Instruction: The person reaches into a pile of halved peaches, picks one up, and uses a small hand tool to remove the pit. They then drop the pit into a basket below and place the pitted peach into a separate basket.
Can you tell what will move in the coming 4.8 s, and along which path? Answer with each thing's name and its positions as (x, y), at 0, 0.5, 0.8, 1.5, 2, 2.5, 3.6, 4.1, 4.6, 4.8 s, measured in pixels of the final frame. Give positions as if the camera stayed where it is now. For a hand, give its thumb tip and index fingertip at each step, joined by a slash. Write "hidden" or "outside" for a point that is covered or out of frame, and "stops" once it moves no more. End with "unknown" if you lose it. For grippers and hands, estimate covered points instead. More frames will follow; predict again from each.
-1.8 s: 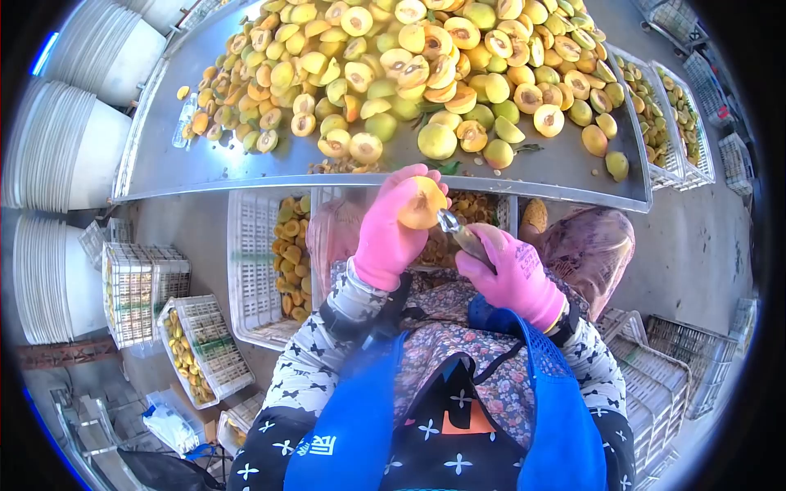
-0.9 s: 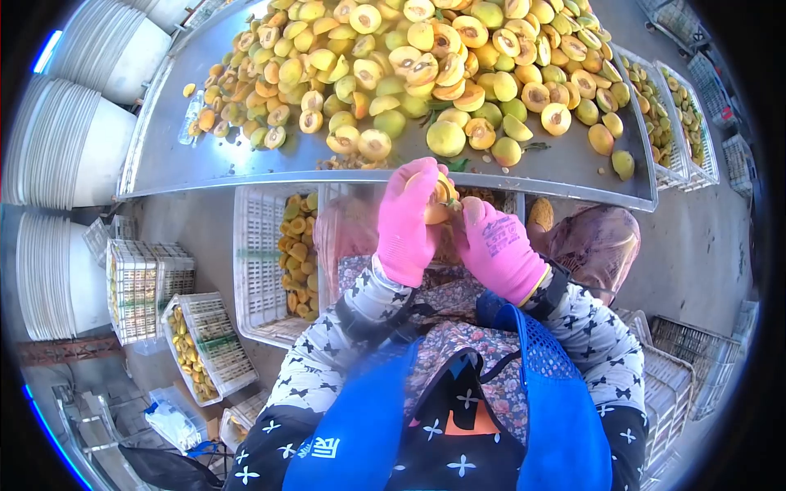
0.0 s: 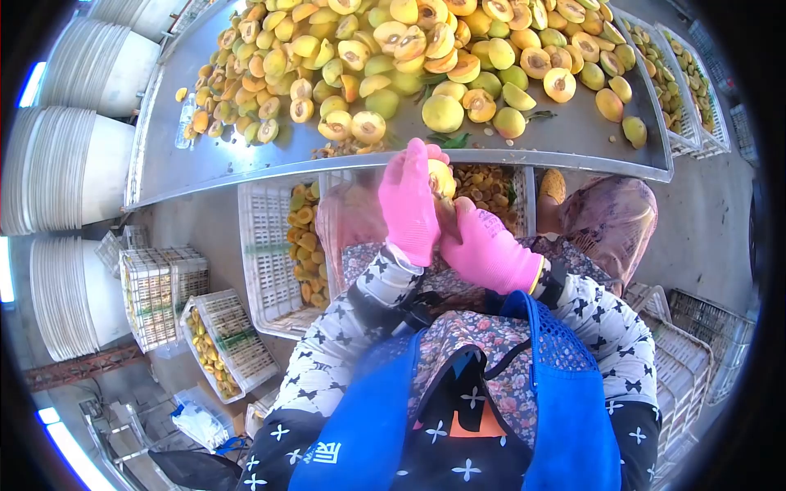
metal pitting tool with wooden handle: (447, 217) (470, 194) (474, 197) (449, 210) (447, 218) (448, 217) (460, 232) (471, 186) (469, 165) (434, 252)
yellow-orange peach half: (440, 182) (443, 187) (425, 160) (430, 179) (438, 182) (440, 177) hidden hidden hidden hidden
yellow peach half: (335, 125) (335, 125) (335, 125) (335, 125) (335, 125) (335, 125) (335, 125) (349, 131) (394, 159) (415, 173)
left hand: (412, 149)/(435, 155) (432, 158)/(448, 163) (401, 154)/(426, 124) (405, 158)/(420, 141) (407, 147)/(432, 149) (416, 140)/(443, 153) (290, 145)/(274, 133) (348, 143)/(343, 107) (432, 155)/(438, 128) (396, 137)/(419, 132)
right hand: (444, 239)/(454, 222) (482, 204)/(481, 183) (472, 210)/(480, 189) (446, 231)/(455, 210) (442, 238)/(454, 219) (437, 243)/(448, 225) (460, 257)/(474, 241) (456, 212)/(461, 185) (451, 196)/(460, 172) (438, 262)/(440, 232)

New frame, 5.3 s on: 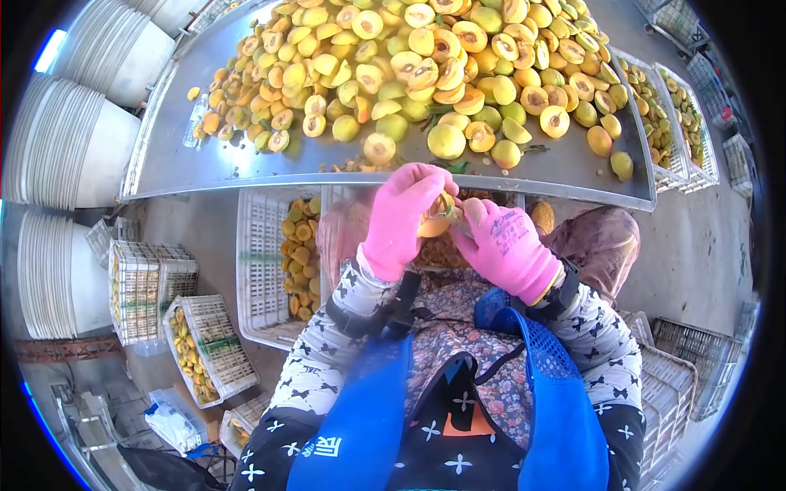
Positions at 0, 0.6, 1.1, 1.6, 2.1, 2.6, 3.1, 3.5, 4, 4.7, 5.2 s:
metal pitting tool with wooden handle: (461, 221) (452, 236) (455, 231) (453, 241) (448, 234) (448, 236) (450, 246) (470, 266) (513, 231) (462, 199) (453, 218)
yellow peach half: (436, 215) (431, 227) (435, 205) (443, 206) (442, 198) (440, 206) (439, 212) (388, 226) hidden hidden hidden
pale yellow peach half: (379, 149) (379, 149) (379, 149) (379, 149) (379, 149) (379, 149) (379, 149) (379, 149) (387, 144) (431, 179) (441, 179)
left hand: (432, 178)/(443, 180) (440, 198)/(445, 193) (428, 176)/(443, 173) (432, 168)/(451, 191) (422, 161)/(446, 184) (416, 165)/(443, 188) (417, 167)/(453, 194) (384, 186)/(402, 211) (395, 156)/(376, 134) (427, 161)/(440, 142) (422, 149)/(442, 147)
right hand: (460, 233)/(468, 217) (450, 254)/(460, 240) (447, 252)/(458, 243) (442, 269)/(443, 261) (439, 259)/(446, 253) (439, 266)/(442, 266) (440, 274)/(445, 269) (464, 296)/(464, 292) (512, 246)/(516, 232) (456, 217)/(466, 191) (446, 243)/(453, 230)

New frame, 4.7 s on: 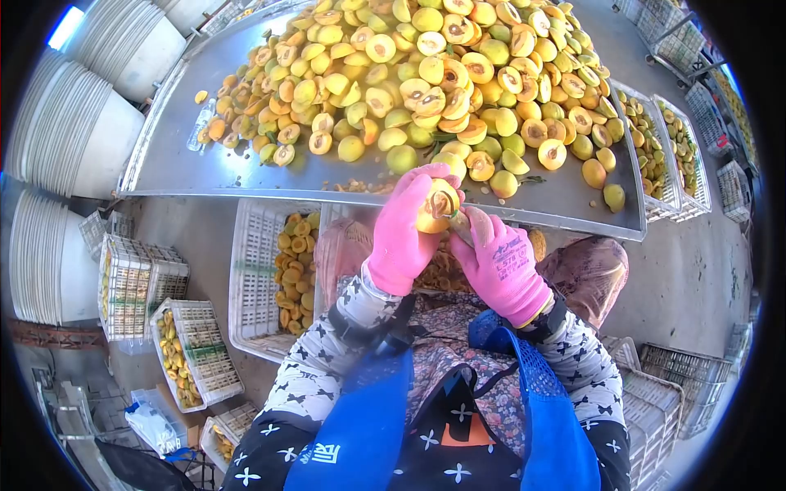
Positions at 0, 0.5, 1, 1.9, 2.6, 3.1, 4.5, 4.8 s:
metal pitting tool with wooden handle: (462, 226) (453, 243) (455, 246) (504, 244) (460, 222) (455, 241) (455, 224) (447, 246)
greenish-yellow peach half: (402, 158) (402, 158) (402, 158) (402, 158) (426, 204) (431, 217) (423, 210) (427, 217)
left hand: (434, 189)/(446, 171) (430, 177)/(448, 176) (422, 166)/(457, 188) (371, 171)/(359, 157) (407, 168)/(434, 172) (434, 197)/(436, 185) (429, 188)/(430, 180) (411, 182)/(430, 183)
right hand: (456, 242)/(467, 219) (445, 267)/(452, 255) (443, 267)/(444, 268) (500, 265)/(510, 253) (454, 239)/(466, 209) (453, 256)/(462, 237) (453, 237)/(465, 226) (443, 269)/(453, 257)

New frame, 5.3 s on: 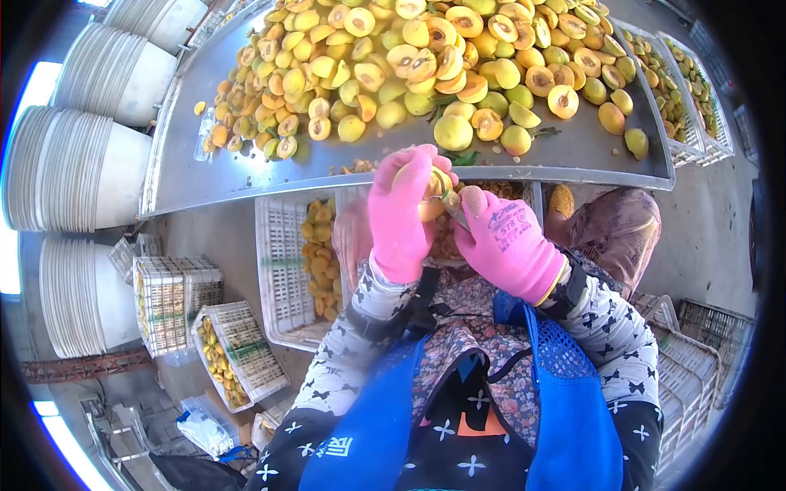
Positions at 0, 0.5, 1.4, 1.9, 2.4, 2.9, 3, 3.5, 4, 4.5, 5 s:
metal pitting tool with wooden handle: (454, 207) (454, 232) (463, 240) (476, 255) (525, 219) (505, 232) (503, 223) (484, 253) (468, 235) (470, 230) (459, 240)
greenish-yellow peach half: (429, 190) (435, 199) (448, 204) (346, 235) hidden hidden hidden hidden hidden hidden hidden
small yellow peach half: (351, 128) (351, 128) (351, 128) (351, 128) (355, 124) (411, 194) (427, 197) (463, 225) (440, 218) (446, 221) (445, 215)
left hand: (416, 159)/(428, 154) (418, 157)/(447, 178) (432, 157)/(461, 181) (353, 201)/(357, 197) (365, 128)/(349, 115) (388, 171)/(420, 166) (408, 175)/(437, 169) (470, 234)/(474, 202) (437, 198)/(452, 188) (460, 223)/(454, 190) (457, 216)/(447, 187)
right hand: (456, 226)/(466, 212) (447, 250)/(459, 232) (461, 270)/(452, 270) (483, 278)/(482, 273) (527, 236)/(530, 221) (499, 246)/(509, 226) (496, 244)/(500, 221) (485, 267)/(477, 276) (465, 253)/(480, 234) (466, 245)/(482, 231) (457, 259)/(467, 237)

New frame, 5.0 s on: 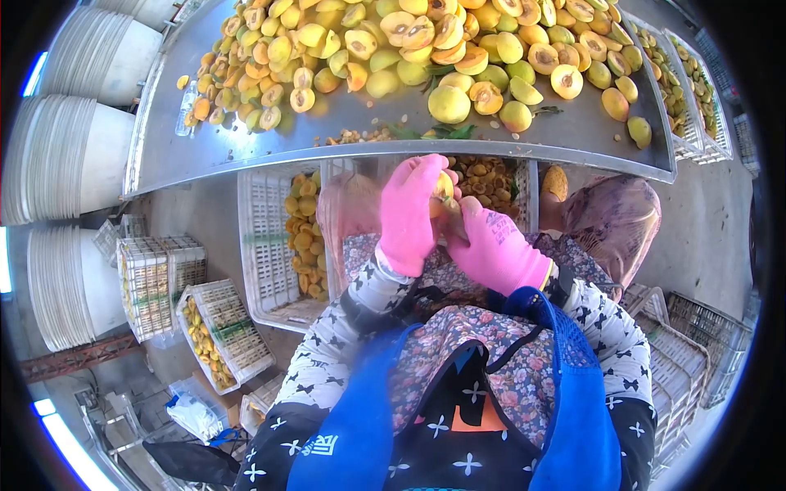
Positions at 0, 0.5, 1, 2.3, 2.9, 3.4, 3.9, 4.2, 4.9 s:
metal pitting tool with wooden handle: (454, 218) (443, 222) (456, 215) (474, 239) (501, 212) (475, 192) (488, 172) (508, 150) (465, 210)
small yellow peach half: (441, 191) (433, 182) (449, 177) (304, 201) hidden hidden hidden hidden hidden
large yellow peach half: (448, 104) (448, 104) (448, 104) (448, 104) (444, 93) (428, 174) (452, 174) (446, 178) (444, 175)
left hand: (454, 193)/(444, 161) (438, 161)/(439, 158) (432, 139)/(450, 150) (315, 183)/(316, 172) (463, 102)/(436, 74) (400, 130)/(448, 143) (431, 152)/(448, 123) (415, 142)/(449, 123) (436, 144)/(443, 127)
right hand: (451, 239)/(463, 216) (440, 236)/(447, 212) (445, 244)/(449, 236) (477, 259)/(480, 245) (497, 226)/(507, 203) (469, 211)/(479, 179) (465, 194)/(469, 185) (485, 176)/(498, 149) (459, 230)/(474, 210)

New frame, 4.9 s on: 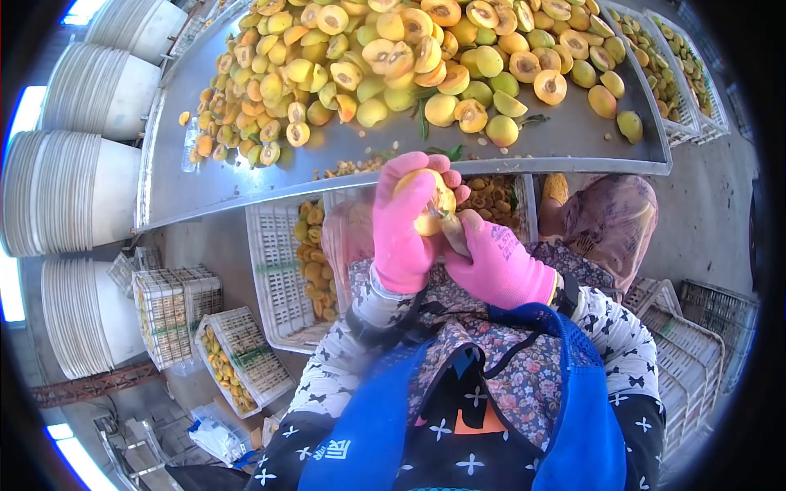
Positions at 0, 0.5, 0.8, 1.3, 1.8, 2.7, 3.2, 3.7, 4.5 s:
metal pitting tool with wooden handle: (453, 233) (446, 243) (455, 254) (527, 230) (506, 189) (462, 222) (459, 228) (487, 280) (512, 129)
large yellow peach half: (429, 203) (433, 204) (389, 236) hidden hidden hidden hidden hidden hidden
orange peach half: (470, 115) (470, 115) (470, 115) (478, 115) (447, 151) (445, 187) (443, 182) (318, 241) hidden
round yellow peach half: (441, 109) (441, 109) (441, 109) (441, 109) (441, 109) (441, 109) (441, 109) (441, 109) (402, 130)
peach pit with yellow flesh: hidden hidden (428, 231) (527, 137) (527, 137) (527, 137) (527, 137) (527, 137) hidden
left hand: (415, 176)/(422, 158) (408, 162)/(447, 177) (381, 211)/(397, 216) (474, 120)/(476, 96) (448, 136)/(460, 120) (437, 158)/(438, 152) (419, 149)/(450, 167) (334, 225)/(330, 199) (381, 124)/(403, 104)
right hand: (449, 253)/(462, 232) (440, 274)/(442, 262) (454, 283)/(459, 278) (529, 244)/(537, 230) (496, 212)/(508, 177) (462, 238)/(472, 219) (449, 254)/(457, 249) (496, 287)/(490, 275) (520, 149)/(528, 133)

